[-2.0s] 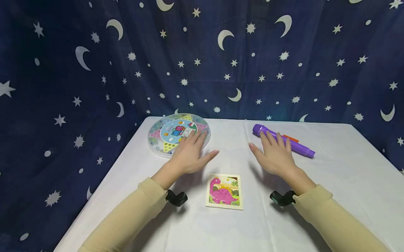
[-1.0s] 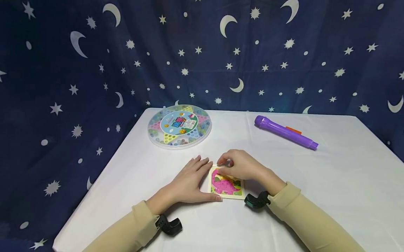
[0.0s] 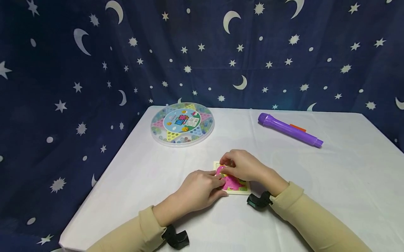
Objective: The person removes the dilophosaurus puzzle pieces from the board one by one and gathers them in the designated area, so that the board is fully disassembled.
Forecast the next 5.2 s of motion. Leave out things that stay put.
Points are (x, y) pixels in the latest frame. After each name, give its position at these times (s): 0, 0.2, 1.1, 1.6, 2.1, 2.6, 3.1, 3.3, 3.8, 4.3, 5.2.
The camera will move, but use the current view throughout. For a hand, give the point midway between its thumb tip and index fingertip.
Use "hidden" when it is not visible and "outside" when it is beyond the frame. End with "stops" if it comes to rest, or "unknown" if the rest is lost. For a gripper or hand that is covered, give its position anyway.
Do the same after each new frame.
pink dinosaur head puzzle piece: (221, 169) (221, 169) (221, 169) (221, 169) (221, 168) (221, 167) (228, 158) (238, 154) (244, 149) stops
right hand: (222, 170) (223, 169) (223, 167) (224, 166) (224, 166) (221, 167) (228, 157) (239, 151) (246, 147) stops

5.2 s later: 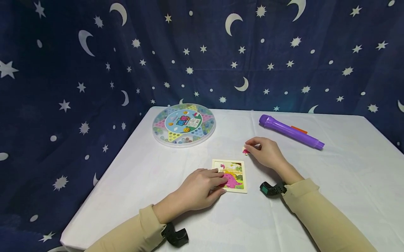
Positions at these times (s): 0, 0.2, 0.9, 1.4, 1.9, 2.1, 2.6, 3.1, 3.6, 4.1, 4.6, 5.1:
cream puzzle piece with pink snout: (227, 166) (227, 166) (227, 166) (227, 166) (227, 166) (227, 166) (227, 166) (226, 166) (226, 166) (244, 149) (264, 149) (260, 150)
right hand: (248, 146) (244, 147) (225, 167) (224, 169) (226, 168) (226, 169) (225, 168) (226, 169) (228, 169) (244, 151) (265, 147) (263, 150)

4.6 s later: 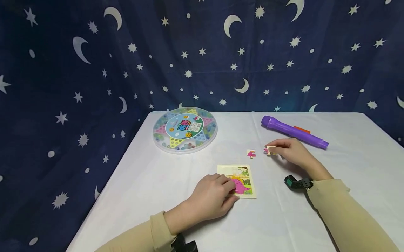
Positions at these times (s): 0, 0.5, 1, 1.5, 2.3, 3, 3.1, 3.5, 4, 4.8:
left hand: (237, 196) (240, 195) (240, 195) (240, 195) (244, 196) (244, 195) (244, 195) (244, 195) (244, 196) (245, 193)
right hand: (270, 148) (268, 151) (264, 152) (264, 152) (267, 146) (244, 170) stops

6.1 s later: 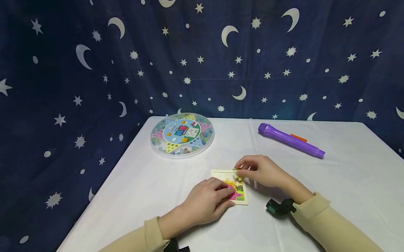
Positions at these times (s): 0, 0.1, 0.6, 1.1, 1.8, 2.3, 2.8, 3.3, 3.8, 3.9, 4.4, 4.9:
green foliage puzzle piece: (238, 174) (240, 171) (259, 162) (273, 162) stops
left hand: (236, 199) (236, 200) (233, 201) (218, 187) stops
right hand: (238, 173) (241, 170) (261, 160) (274, 158) (275, 159) (274, 158) (274, 159) (274, 159) (263, 158) (257, 161) (232, 178) (224, 187)

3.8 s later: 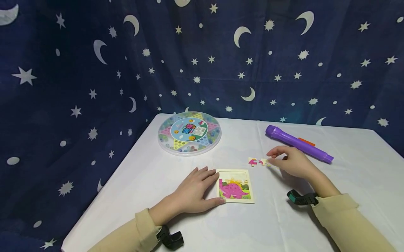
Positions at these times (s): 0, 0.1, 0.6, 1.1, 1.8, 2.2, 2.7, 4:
right hand: (270, 160) (264, 162) (239, 178) (230, 187) (227, 189) (228, 188) (229, 191) (229, 186)

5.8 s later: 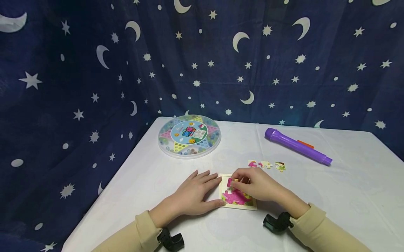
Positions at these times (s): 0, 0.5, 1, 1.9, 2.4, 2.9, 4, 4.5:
pink dinosaur neck puzzle piece: (232, 184) (254, 176) (256, 179) (253, 176) (252, 176) hidden hidden hidden
right hand: (233, 186) (254, 176) (257, 178) (255, 175) (253, 176) (242, 182) (233, 190) (232, 190)

